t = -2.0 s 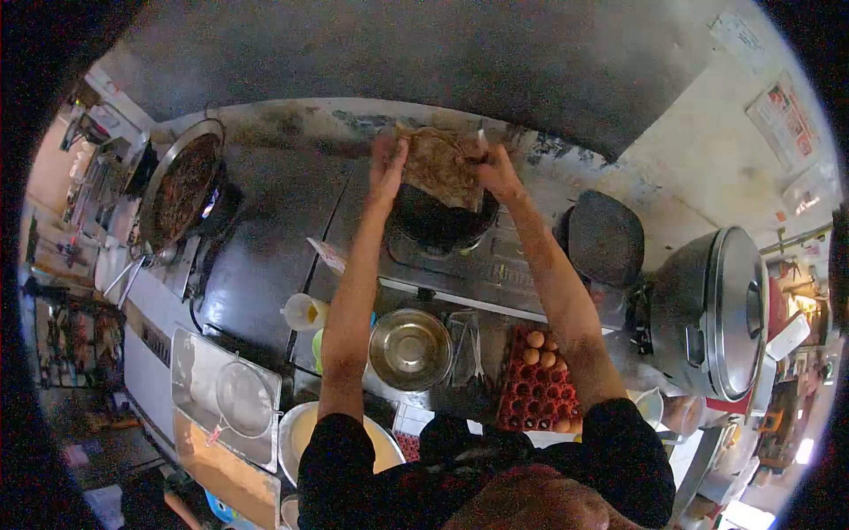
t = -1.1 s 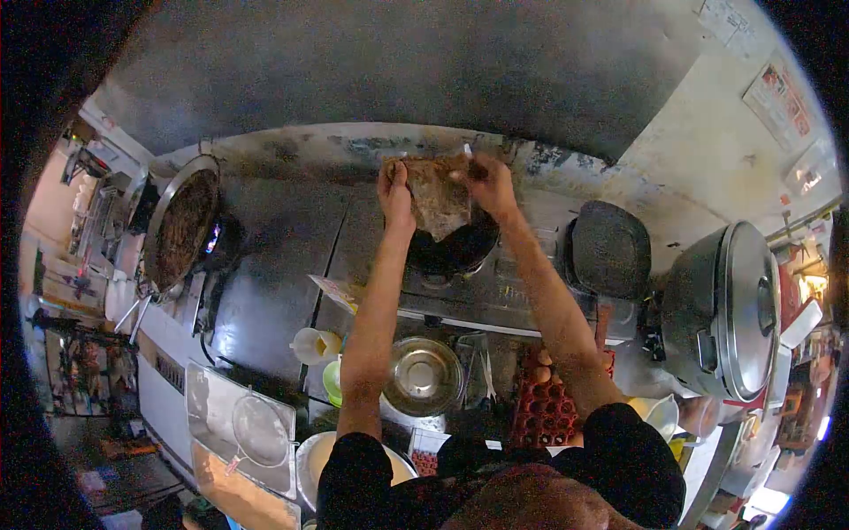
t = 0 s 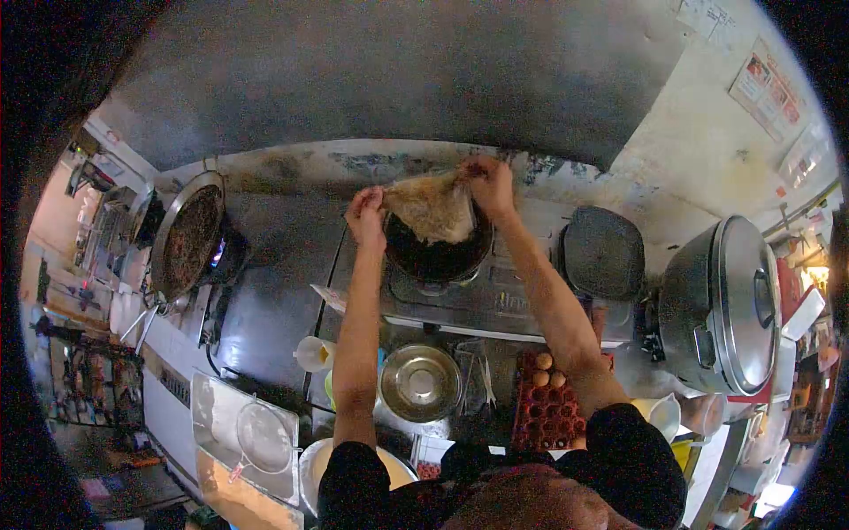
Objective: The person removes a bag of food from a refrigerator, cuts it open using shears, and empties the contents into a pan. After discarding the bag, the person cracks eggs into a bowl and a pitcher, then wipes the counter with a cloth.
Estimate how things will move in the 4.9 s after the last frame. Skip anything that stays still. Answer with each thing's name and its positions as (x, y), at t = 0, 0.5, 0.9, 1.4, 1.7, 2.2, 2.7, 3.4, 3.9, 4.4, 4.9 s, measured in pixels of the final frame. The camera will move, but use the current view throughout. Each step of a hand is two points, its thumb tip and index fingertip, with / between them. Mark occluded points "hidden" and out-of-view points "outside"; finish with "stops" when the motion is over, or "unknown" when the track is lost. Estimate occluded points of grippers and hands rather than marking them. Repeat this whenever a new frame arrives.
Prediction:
clear plastic food bag: (431, 205) (426, 215) (431, 217) (435, 218) (433, 222) (431, 226) (436, 225) (437, 227) (439, 234) (441, 226) (440, 225)
left hand: (379, 189)/(377, 191) (381, 187)/(379, 188) (400, 190)/(393, 185) (403, 194)/(398, 187) (395, 192)/(396, 189) (397, 200)/(402, 193) (398, 195)/(402, 194) (408, 207)/(406, 192) (408, 208)/(409, 198) (416, 208)/(411, 202) (408, 204)/(401, 200)
right hand: (471, 172)/(467, 169) (460, 178)/(461, 173) (441, 183)/(442, 178) (433, 190)/(433, 181) (429, 195)/(436, 187) (439, 195)/(442, 187) (440, 200)/(444, 189) (436, 194)/(436, 185) (438, 200)/(437, 190) (442, 195)/(442, 187) (448, 199)/(450, 190)

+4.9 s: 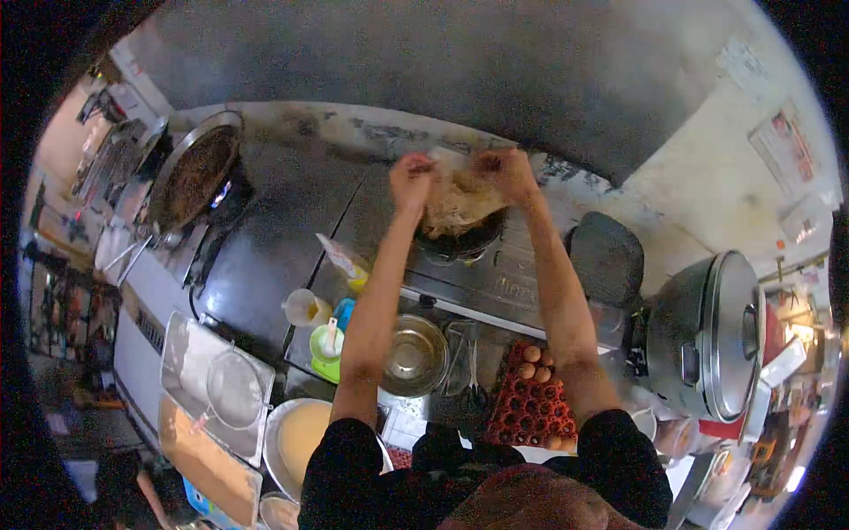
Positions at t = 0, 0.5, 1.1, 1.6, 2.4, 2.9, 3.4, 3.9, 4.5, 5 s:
left hand: (433, 169)/(428, 164) (441, 165)/(437, 168) (433, 175)/(435, 169) (439, 166)/(438, 155) (437, 163)/(434, 160) (435, 160)/(432, 156) (429, 169)/(430, 156) (429, 155)/(432, 148) (436, 177)/(431, 169) (427, 197)/(434, 197)
right hand: (475, 171)/(478, 163) (476, 169)/(480, 162) (469, 179)/(472, 164) (476, 168)/(478, 161) (485, 169)/(484, 162) (486, 168)/(484, 154) (491, 172)/(490, 162) (494, 164)/(498, 156) (506, 172)/(502, 159) (452, 242)/(450, 225)

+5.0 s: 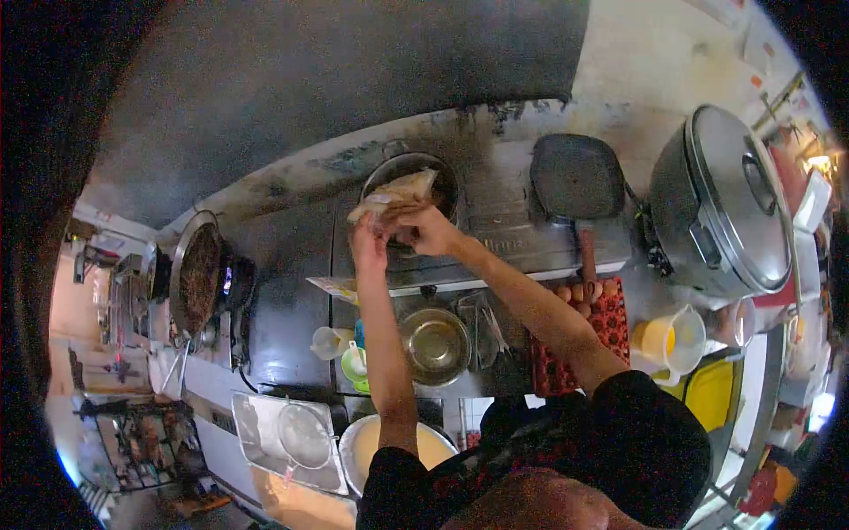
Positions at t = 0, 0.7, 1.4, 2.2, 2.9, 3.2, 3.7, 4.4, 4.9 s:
clear plastic food bag: (397, 196) (431, 202) (423, 184) (575, 303) (726, 465) (713, 478) (712, 421) (723, 390) hidden
left hand: (366, 208)/(375, 204) (460, 255)/(447, 236) (439, 320)/(430, 309) (529, 342)/(527, 325) (745, 437)/(742, 433) (754, 417)/(752, 418) (739, 395)/(736, 395) (690, 401)/(687, 400) (694, 379)/(693, 377)
right hand: (405, 234)/(395, 221) (442, 206)/(437, 197) (435, 191)/(434, 181) (620, 327)/(598, 297) (735, 481)/(738, 468) (722, 488)/(724, 480) (719, 434)/(724, 429) (672, 428)/(669, 425) (752, 365)/(754, 358)

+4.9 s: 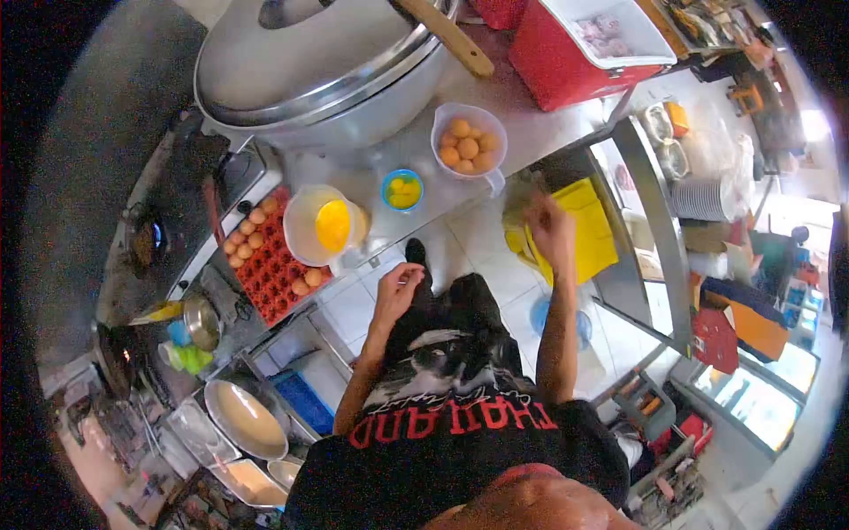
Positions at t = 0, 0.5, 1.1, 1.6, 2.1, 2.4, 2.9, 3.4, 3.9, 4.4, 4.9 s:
small blue bowl: (402, 191) (399, 192) (384, 189) (354, 197) (321, 207) (387, 208) stops
left hand: (419, 273)/(421, 269) (411, 263)/(411, 258) (381, 323)/(383, 318) (326, 335)/(328, 328) (326, 324)/(329, 317) (367, 282)/(369, 278) (429, 240)/(427, 233) (460, 167)/(455, 154) (464, 157)/(456, 148) (475, 152)/(459, 135) (466, 136)/(456, 112)
right hand: (529, 216)/(531, 204) (412, 216)/(402, 162) (389, 216)/(371, 165) (324, 220)/(300, 205) (341, 225)/(302, 195) (391, 232)/(389, 188) (468, 157)/(467, 148) (459, 163)/(462, 152) (491, 146)/(496, 128) (500, 138)/(506, 116) (493, 128)/(499, 104)

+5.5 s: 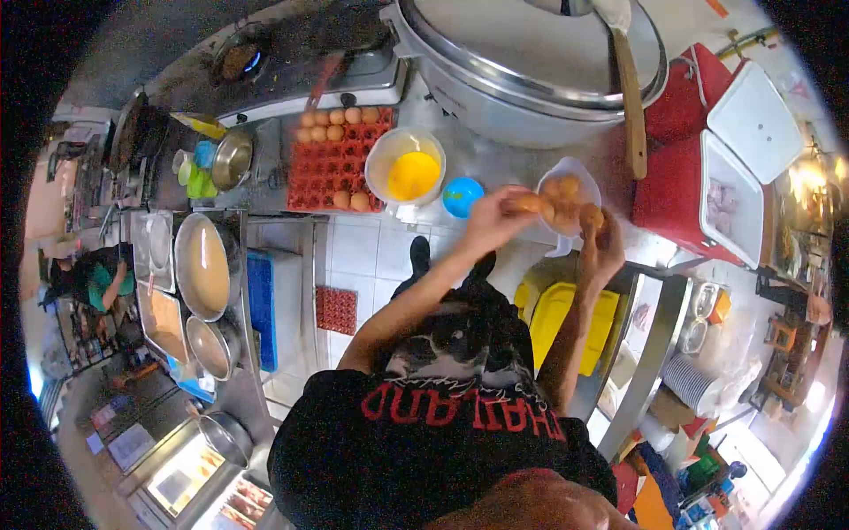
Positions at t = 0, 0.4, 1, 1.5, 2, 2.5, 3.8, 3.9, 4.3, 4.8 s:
brown egg: (527, 204) (459, 223) (454, 195) (451, 203) (453, 203) hidden (470, 246) (467, 240) (469, 232) (463, 228)
brown egg: (592, 217) (498, 212) (471, 184) (474, 189) (469, 194) (475, 191) (530, 291) (539, 308) hidden hidden
left hand: (530, 216)/(527, 192) (461, 227)/(452, 211) (464, 204)/(460, 183) (460, 204)/(458, 186) (462, 201)/(459, 191) (454, 198)/(457, 201) (477, 233)/(483, 227) (471, 226)/(479, 222) (463, 232)/(471, 219) (456, 231)/(464, 215)
right hand: (582, 215)/(598, 205) (499, 215)/(505, 203) (469, 193)/(479, 176) (484, 185)/(478, 178) (468, 201)/(465, 187) (472, 195)/(473, 188) (527, 301)/(535, 281) (538, 318)/(544, 300) (577, 316)/(577, 308) (556, 204)/(562, 198)

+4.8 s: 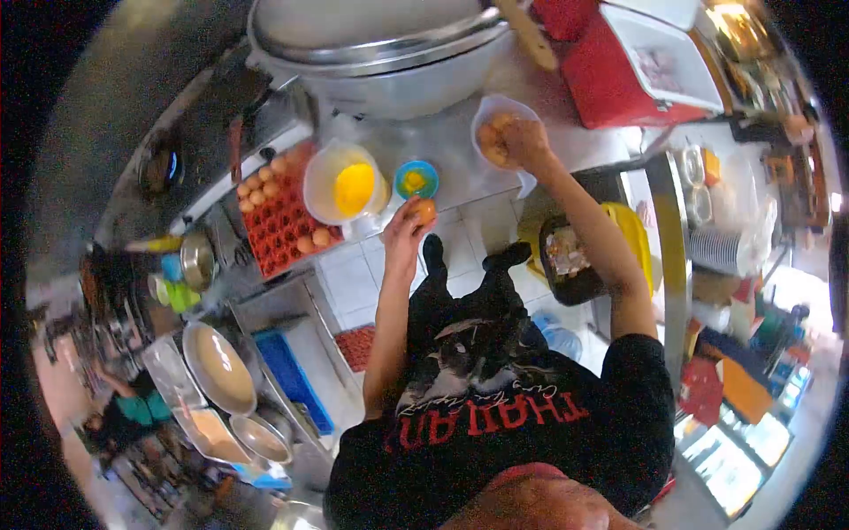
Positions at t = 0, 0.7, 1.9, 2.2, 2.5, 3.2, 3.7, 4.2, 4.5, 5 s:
brown egg: (422, 211) (424, 197) (410, 195) (410, 203) (409, 212) (506, 211) (440, 209) (424, 207) (423, 195) (416, 187)
brown egg: hidden (525, 139) (424, 178) (428, 177) (433, 174) (592, 241) hidden hidden hidden hidden
brown egg: hidden hidden hidden hidden hidden hidden hidden (512, 117) (522, 132) (458, 154)
left hand: (416, 216)/(417, 198) (424, 202)/(420, 184) (415, 199)/(406, 185) (414, 206)/(406, 192) (407, 214)/(403, 200) (499, 214)/(506, 199) (434, 214)/(437, 197) (419, 212)/(420, 195) (420, 199)/(417, 184) (422, 194)/(410, 176)
right hand: (499, 143)/(503, 134) (523, 138)/(528, 124) (431, 173)/(424, 166) (430, 173)/(427, 168) (443, 168)/(428, 168) (623, 237)/(627, 234) (499, 141)/(495, 126) (510, 120)/(509, 104) (523, 132)/(531, 112) (459, 170)/(470, 146)

